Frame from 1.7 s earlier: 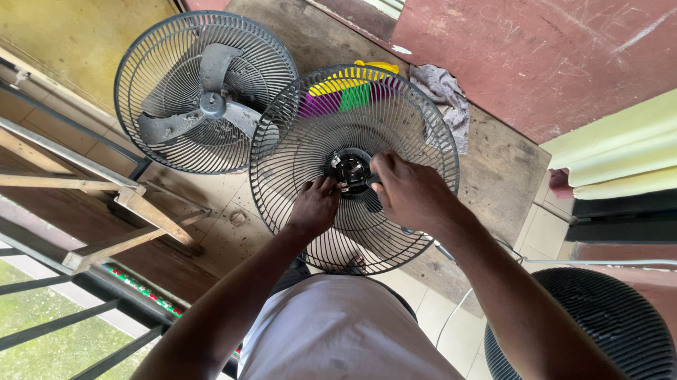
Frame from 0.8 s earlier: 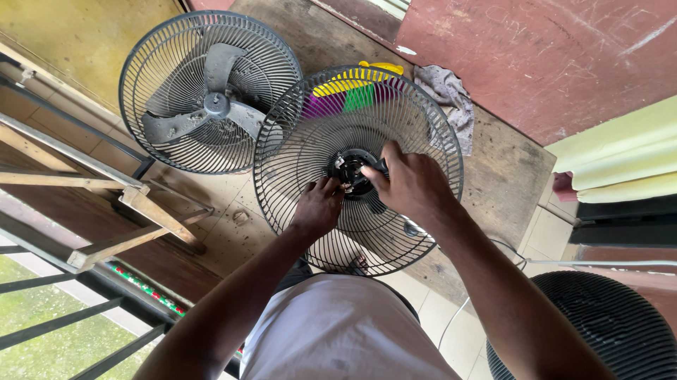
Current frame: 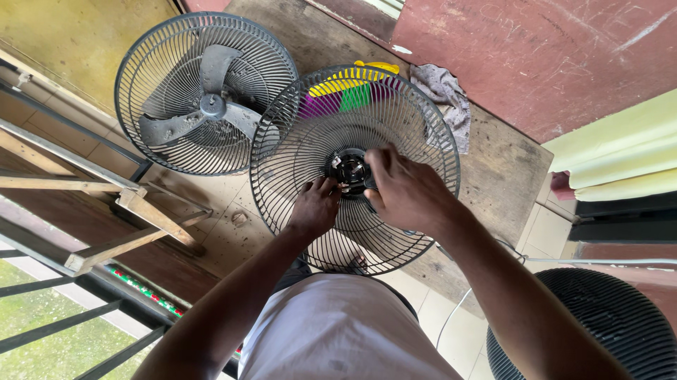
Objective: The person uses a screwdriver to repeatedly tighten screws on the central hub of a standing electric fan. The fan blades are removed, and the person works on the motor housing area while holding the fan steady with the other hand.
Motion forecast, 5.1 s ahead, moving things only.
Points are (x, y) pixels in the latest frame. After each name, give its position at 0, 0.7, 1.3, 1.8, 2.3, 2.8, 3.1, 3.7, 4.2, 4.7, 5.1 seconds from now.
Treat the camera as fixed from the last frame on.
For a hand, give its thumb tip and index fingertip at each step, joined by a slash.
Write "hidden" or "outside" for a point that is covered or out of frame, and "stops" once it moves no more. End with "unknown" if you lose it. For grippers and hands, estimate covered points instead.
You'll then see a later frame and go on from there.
right hand: (365, 190)/(376, 162) (358, 169)/(372, 162) (360, 180)/(373, 169) (363, 172)/(387, 167) (355, 168)/(385, 176) (362, 165)/(389, 156) (363, 167)/(381, 154) (365, 172)/(388, 177) (354, 168)/(372, 160) (359, 163)/(387, 144) (355, 172)/(379, 169)

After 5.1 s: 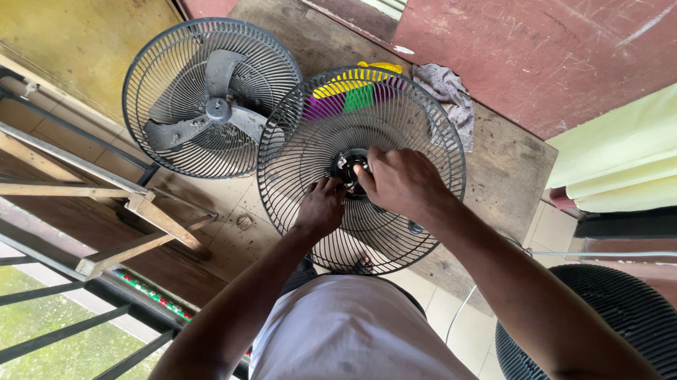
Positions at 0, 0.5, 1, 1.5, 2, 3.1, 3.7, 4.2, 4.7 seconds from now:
right hand: (360, 172)/(383, 170) (362, 174)/(384, 166) (359, 173)/(376, 162) (372, 182)/(378, 170) (378, 171)/(401, 183) (364, 175)/(369, 158) (372, 156)/(390, 154) (379, 181)/(384, 162) (374, 183)/(376, 169)

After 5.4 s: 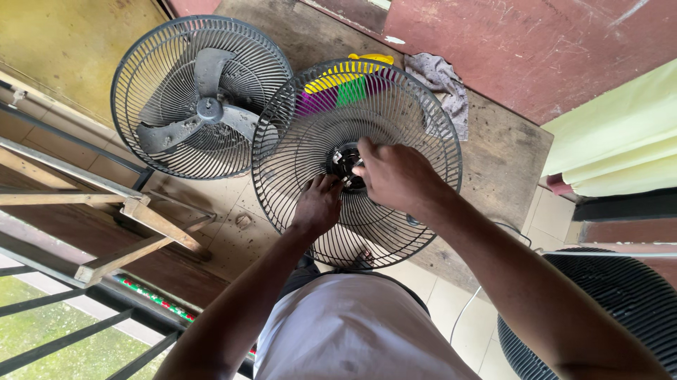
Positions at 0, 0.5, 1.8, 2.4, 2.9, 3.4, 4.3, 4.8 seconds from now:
black-handled screwdriver: (353, 177) (356, 175) (370, 169) (377, 170) (378, 168) (378, 170) (373, 172) (360, 176)
right hand: (360, 171)/(368, 152) (365, 168)/(377, 149) (379, 163)/(386, 149) (391, 173)/(387, 158) (401, 175)/(384, 159) (385, 172)/(389, 161) (380, 175)/(386, 163) (360, 170)/(391, 178)

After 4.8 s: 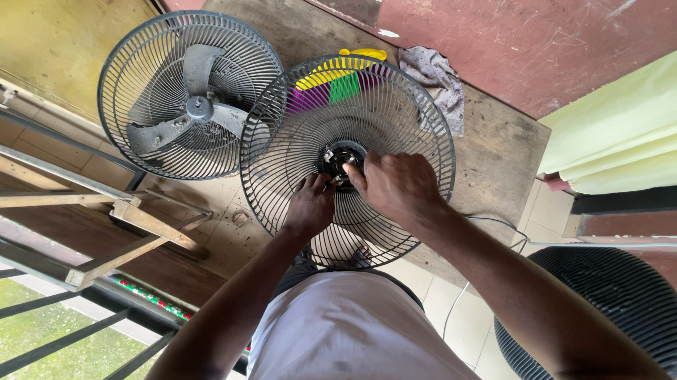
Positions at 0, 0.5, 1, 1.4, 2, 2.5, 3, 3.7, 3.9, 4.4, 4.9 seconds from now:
black-handled screwdriver: (350, 177) (346, 175) (355, 170) (350, 173) (411, 155) (425, 170) (397, 152) (311, 147) (298, 148) (323, 158) (470, 206)
left hand: (331, 199)/(333, 183) (333, 200)/(336, 182) (334, 201)/(335, 182) (334, 201)/(335, 181) (341, 188)/(337, 182) (335, 184)/(331, 169) (329, 173)/(324, 171) (282, 175)/(284, 165) (271, 169)/(276, 164) (300, 151)/(298, 171) (384, 173)/(377, 179)
right hand: (350, 171)/(382, 179) (355, 170)/(375, 145) (354, 154)/(388, 152) (349, 161)/(379, 161) (429, 144)/(439, 168) (445, 154)/(449, 173) (449, 155)/(440, 154) (325, 191)/(320, 182) (304, 183)/(305, 181) (320, 177)/(316, 167) (448, 208)/(447, 207)

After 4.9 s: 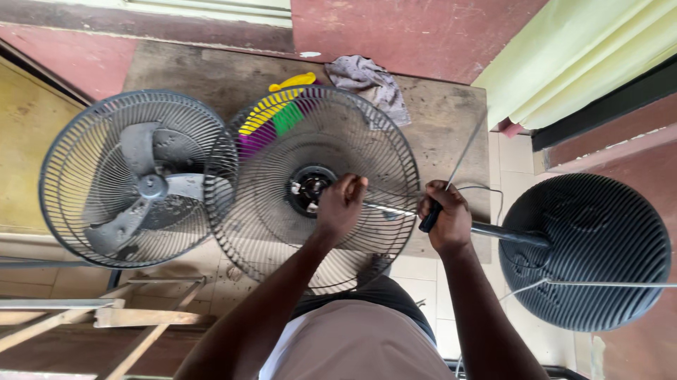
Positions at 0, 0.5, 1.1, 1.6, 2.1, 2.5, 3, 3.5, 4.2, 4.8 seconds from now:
black-handled screwdriver: (451, 179) (467, 147) (429, 152) (419, 151) (382, 197) (373, 201) (383, 185) (384, 190) (387, 192) (424, 173)
standing fan with rear grille and no blades: (314, 191) (314, 191) (314, 191) (319, 191) (307, 194) (286, 195) (278, 198) (273, 200) stops
left hand: (365, 181)/(359, 187) (367, 204)/(359, 202) (398, 176)/(395, 180) (430, 195)/(407, 174) (417, 201)/(402, 187) (391, 200)/(382, 183) (398, 195)/(381, 181) (418, 217)/(416, 210) (418, 215)/(415, 212) (430, 200)/(427, 193)
right hand: (432, 189)/(431, 188) (448, 158)/(445, 161) (419, 170)/(415, 167) (410, 167)/(407, 167) (407, 221)/(404, 213) (391, 222)/(394, 211) (401, 189)/(402, 188) (400, 194)/(391, 191) (401, 196)/(395, 193) (437, 184)/(430, 177)

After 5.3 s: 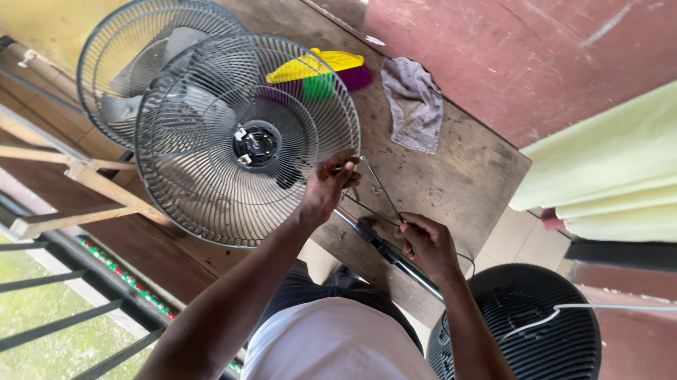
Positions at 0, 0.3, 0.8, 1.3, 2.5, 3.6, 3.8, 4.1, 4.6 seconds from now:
black-handled screwdriver: (394, 208) (364, 201) (318, 161) (265, 160) (249, 102) (244, 103) (245, 104) (246, 104) (260, 93)
left hand: (351, 163)/(353, 152) (318, 164)/(325, 160) (265, 186)/(271, 182) (251, 183)/(258, 186) (237, 160)/(210, 124) (239, 161)/(214, 124) (239, 160)/(215, 123) (240, 161)/(215, 124) (241, 163)/(221, 128)
right hand: (403, 227)/(399, 214) (376, 219)/(373, 207) (305, 186)/(311, 186) (249, 182)/(250, 178) (252, 125)/(254, 126) (252, 127)/(254, 122) (253, 127)/(255, 124) (250, 126)/(256, 121) (271, 113)/(271, 92)

